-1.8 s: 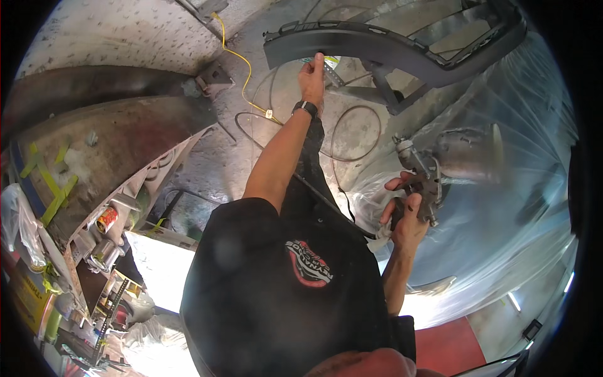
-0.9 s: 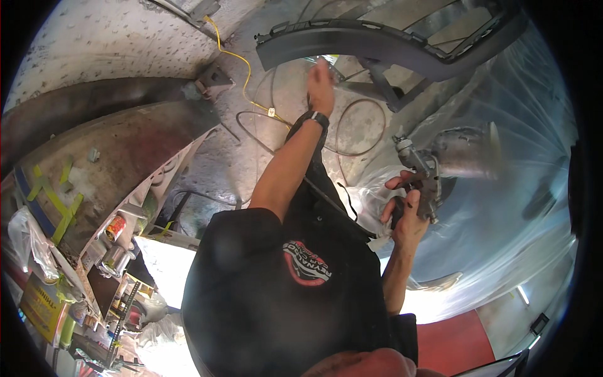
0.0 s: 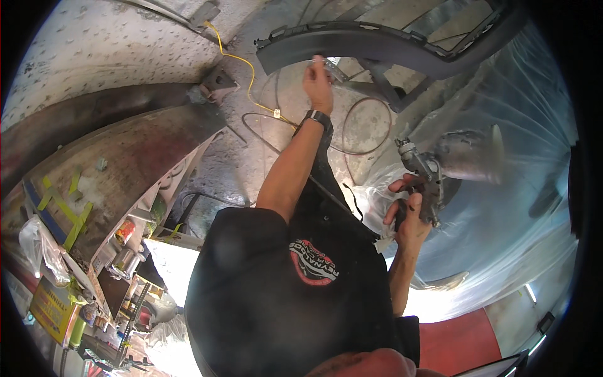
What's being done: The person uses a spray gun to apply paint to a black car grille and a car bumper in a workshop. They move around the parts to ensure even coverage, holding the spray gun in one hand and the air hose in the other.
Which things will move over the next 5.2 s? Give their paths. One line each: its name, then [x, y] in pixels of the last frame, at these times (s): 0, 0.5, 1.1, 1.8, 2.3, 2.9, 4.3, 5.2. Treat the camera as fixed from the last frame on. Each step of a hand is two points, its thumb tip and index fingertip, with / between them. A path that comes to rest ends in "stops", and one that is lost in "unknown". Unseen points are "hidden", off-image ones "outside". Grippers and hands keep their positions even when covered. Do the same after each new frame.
metal spray gun with paint cup: [433, 172] [434, 177] [426, 171] [288, 141] [415, 159] [425, 149] hidden [529, 98]
dark rubber air hose: [329, 194] [330, 197] [326, 195] [246, 149] [329, 174] [338, 182] [471, 158] [501, 150]
left hand: [315, 57]/[325, 67] [332, 54]/[340, 64] [353, 66]/[347, 69] [298, 155]/[291, 156] [307, 157]/[300, 157] [302, 166]/[291, 160] [369, 142]/[363, 132] [390, 140]/[383, 139]
right hand: [419, 193]/[408, 176] [420, 196]/[408, 180] [413, 191]/[404, 172] [308, 167]/[313, 151] [375, 172]/[385, 162] [396, 170]/[393, 165] unknown

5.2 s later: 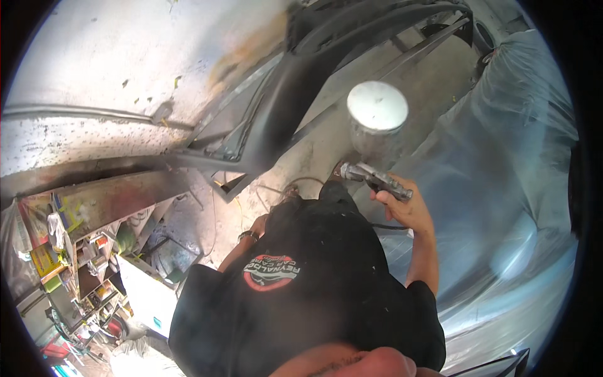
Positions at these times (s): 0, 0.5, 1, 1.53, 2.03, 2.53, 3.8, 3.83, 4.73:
metal spray gun with paint cup: [377, 158] [478, 89] [500, 20] outside outside outside outside outside outside
dark rubber air hose: [384, 226] [409, 177] [443, 128] [460, 39] outside outside outside outside outside
left hand: [273, 218]/[274, 217] [319, 189]/[319, 185] [359, 140]/[351, 136] [424, 74]/[421, 83] [451, 44]/[445, 54] [478, 23]/[478, 35] [479, 29]/[478, 40] [479, 29]/[478, 40] [480, 21]/[478, 39]
right hand: [376, 192]/[374, 186] [490, 121]/[460, 112] [512, 34]/[498, 36] unknown

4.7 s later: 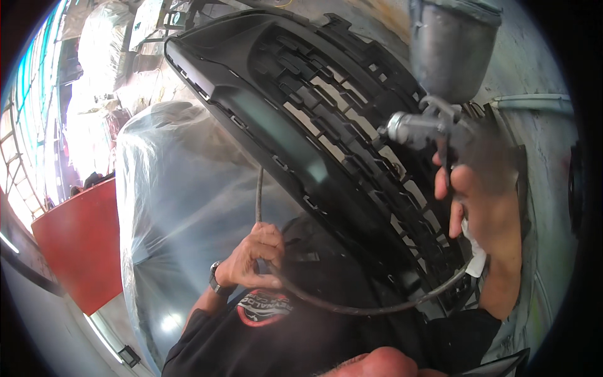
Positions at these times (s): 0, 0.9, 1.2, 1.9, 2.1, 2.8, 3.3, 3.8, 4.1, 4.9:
metal spray gun with paint cup: [445, 118] [452, 178] [440, 176] [474, 203] [497, 202] [480, 236] [476, 216] [473, 235] [499, 236] [484, 258]
dark rubber air hose: [358, 311] [368, 321] [348, 320] [368, 338] [394, 340] [419, 337] [411, 338] [402, 351] [403, 348] [399, 357]
left hand: [280, 290]/[270, 269] [295, 296]/[285, 273] [285, 287]/[280, 265] [306, 306]/[301, 286] [328, 323]/[321, 305] [354, 337]/[342, 320] [353, 337]/[348, 317] [348, 341]/[346, 320] [346, 338]/[342, 318] [345, 340]/[338, 322]
right hand: [455, 165]/[442, 156] [453, 239]/[446, 208] [436, 250]/[435, 214] [476, 256]/[463, 216] [492, 244]/[479, 227] [477, 277]/[473, 246] [458, 268]/[468, 219] [465, 286]/[471, 247] [490, 277]/[489, 256] [477, 292]/[468, 265]

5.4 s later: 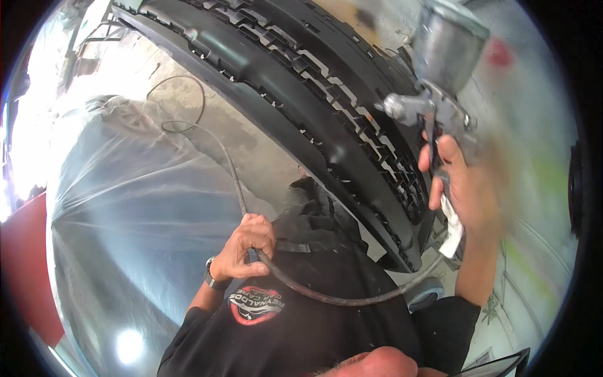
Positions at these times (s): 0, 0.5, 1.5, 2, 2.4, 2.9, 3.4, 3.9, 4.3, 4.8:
metal spray gun with paint cup: [435, 102] [457, 110] [385, 111] [393, 120] [389, 122] [347, 83] [326, 79] [327, 50] outside [418, 93]
dark rubber air hose: [347, 303] [343, 293] [360, 252] [356, 253] [358, 255] [355, 233] [362, 246] [364, 244] [343, 205] [366, 258]
left hand: [270, 274]/[263, 261] [271, 275]/[263, 261] [279, 271]/[267, 260] [280, 272]/[267, 262] [280, 272]/[267, 262] [284, 268]/[271, 260] [280, 268]/[272, 259] [279, 272]/[282, 257] [270, 268]/[279, 249] [299, 275]/[293, 257]
right hand: [446, 131]/[427, 139] [466, 146]/[439, 134] [399, 137]/[385, 135] [398, 148]/[390, 146] [398, 153]/[387, 151] [360, 118]/[355, 103] [344, 114]/[349, 104] [342, 74]/[350, 71] outside [438, 125]/[429, 121]

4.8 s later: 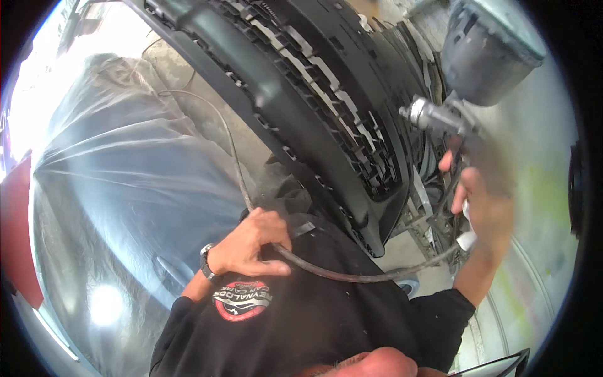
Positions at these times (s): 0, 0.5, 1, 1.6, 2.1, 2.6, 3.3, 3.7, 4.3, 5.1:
metal spray gun with paint cup: [454, 113] [429, 132] [408, 136] [433, 175] [441, 162] [430, 172] [431, 212] [426, 177] [431, 201] [429, 164]
dark rubber air hose: [356, 279] [351, 264] [349, 268] [338, 287] [336, 273] [335, 283] [332, 298] [335, 278] [331, 292] [339, 259]
left hand: [288, 274]/[283, 251] [283, 267]/[271, 250] [279, 269]/[265, 253] [277, 269]/[266, 251] [272, 265]/[263, 249] [271, 265]/[263, 250] [276, 268]/[268, 255] [275, 262]/[265, 250] [272, 258]/[263, 249] [279, 241]/[266, 233]
right hand: [467, 166]/[455, 143] [430, 167]/[420, 152] [413, 179]/[401, 163] [430, 204]/[421, 191] [432, 183]/[423, 178] [427, 191]/[416, 186] [422, 238]/[418, 220] [422, 201]/[411, 192] [422, 223]/[416, 216] [428, 196]/[420, 183]

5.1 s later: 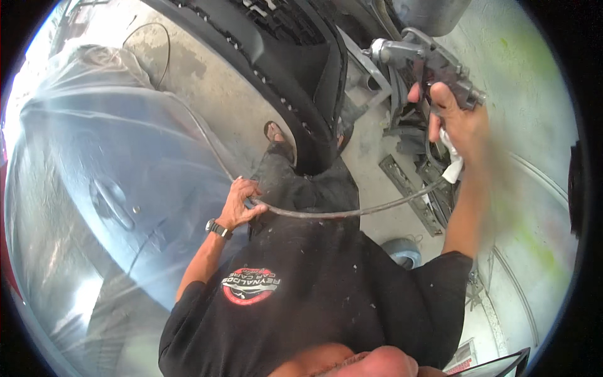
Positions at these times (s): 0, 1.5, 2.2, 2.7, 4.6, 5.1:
metal spray gun with paint cup: [424, 55] outside outside outside [350, 41] [337, 82]
dark rubber air hose: [339, 215] [381, 135] [393, 118] [390, 119] [371, 178] [378, 178]
left hand: [268, 210]/[255, 204] [334, 227]/[315, 233] [333, 221]/[311, 231] [336, 218]/[315, 226] [310, 228]/[297, 234] [313, 226]/[296, 233]
right hand: [435, 84]/[423, 90] outside outside outside [375, 69]/[373, 61] [378, 97]/[363, 84]

